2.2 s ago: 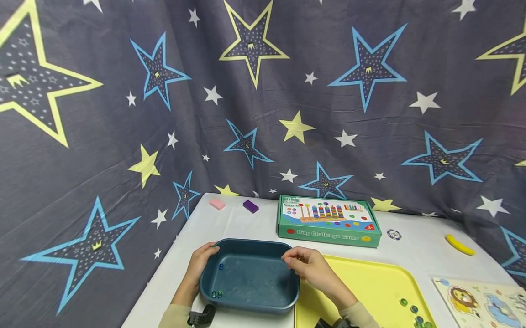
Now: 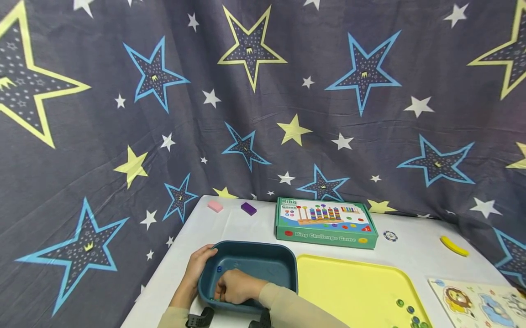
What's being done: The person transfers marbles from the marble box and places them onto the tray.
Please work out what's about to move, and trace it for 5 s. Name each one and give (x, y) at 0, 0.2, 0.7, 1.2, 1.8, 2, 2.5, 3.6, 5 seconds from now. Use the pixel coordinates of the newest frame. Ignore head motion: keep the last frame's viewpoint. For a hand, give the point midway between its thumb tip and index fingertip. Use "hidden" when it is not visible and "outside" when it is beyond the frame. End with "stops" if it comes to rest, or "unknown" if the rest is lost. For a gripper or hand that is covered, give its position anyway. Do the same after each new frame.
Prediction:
green glass marble: (220, 296) (222, 295) (248, 277) (275, 258) (310, 253) (311, 261) (308, 270) hidden (373, 300)
right hand: (226, 302) (228, 303) (235, 294) (280, 258) (316, 256) (317, 262) (314, 269) (313, 253) (227, 278)

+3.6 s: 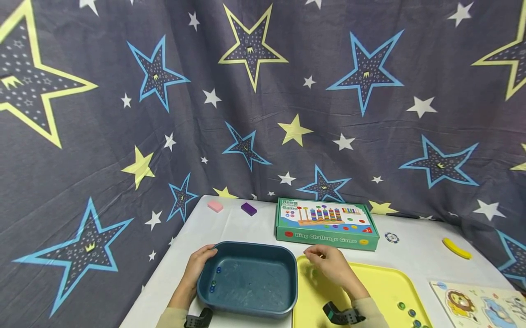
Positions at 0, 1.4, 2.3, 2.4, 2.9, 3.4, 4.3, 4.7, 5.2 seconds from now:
green glass marble: (213, 285) (213, 285) (209, 298) (209, 298) (210, 298) (244, 280) (289, 257) (307, 257) (306, 268)
right hand: (313, 254) (227, 279) (218, 303) (218, 303) (218, 304) (223, 290) (294, 259) (313, 259) (313, 270)

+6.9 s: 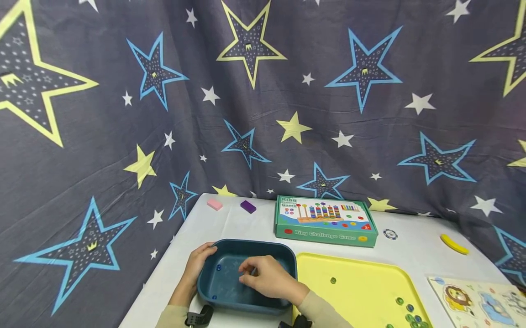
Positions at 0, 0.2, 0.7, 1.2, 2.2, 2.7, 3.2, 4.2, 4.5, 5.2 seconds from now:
blue glass marble: (214, 297) (214, 297) (214, 297) (214, 297) (240, 280) (280, 257) (302, 252) (307, 265) (308, 266) (328, 278)
right hand: (247, 277) (236, 286) (222, 295) (220, 301) (245, 282) (282, 261) (309, 254) (314, 267) (316, 260) (293, 246)

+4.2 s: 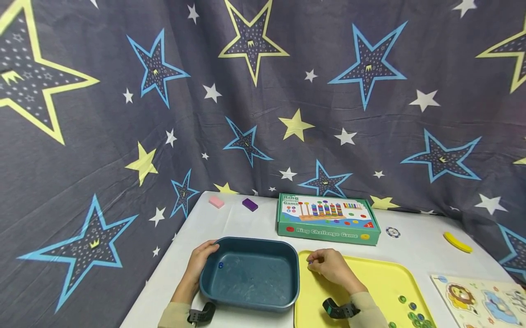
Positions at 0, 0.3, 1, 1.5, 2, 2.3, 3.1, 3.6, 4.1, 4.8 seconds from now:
blue glass marble: (310, 263) (311, 265) (331, 276) (362, 295) (362, 295) (362, 295) hidden hidden hidden hidden
dark blue glass marble: (221, 265) (221, 265) (221, 265) (221, 265) (221, 265) (222, 266) (220, 268) (220, 266) (242, 264) (295, 267)
right hand: (316, 265) (319, 259) (295, 245) (252, 258) (232, 263) (228, 264) (226, 271) (228, 269) (248, 266) (302, 267)

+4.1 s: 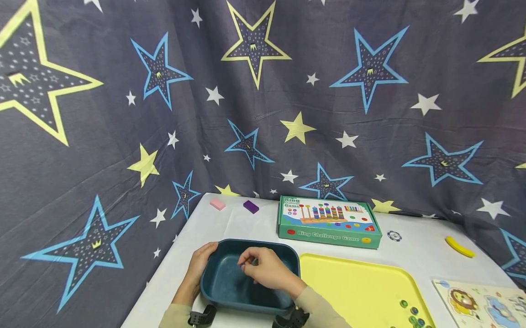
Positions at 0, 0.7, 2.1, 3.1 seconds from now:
dark blue glass marble: (242, 266) (296, 270) (318, 275) hidden
right hand: (249, 268) (303, 270) (322, 277) (333, 263)

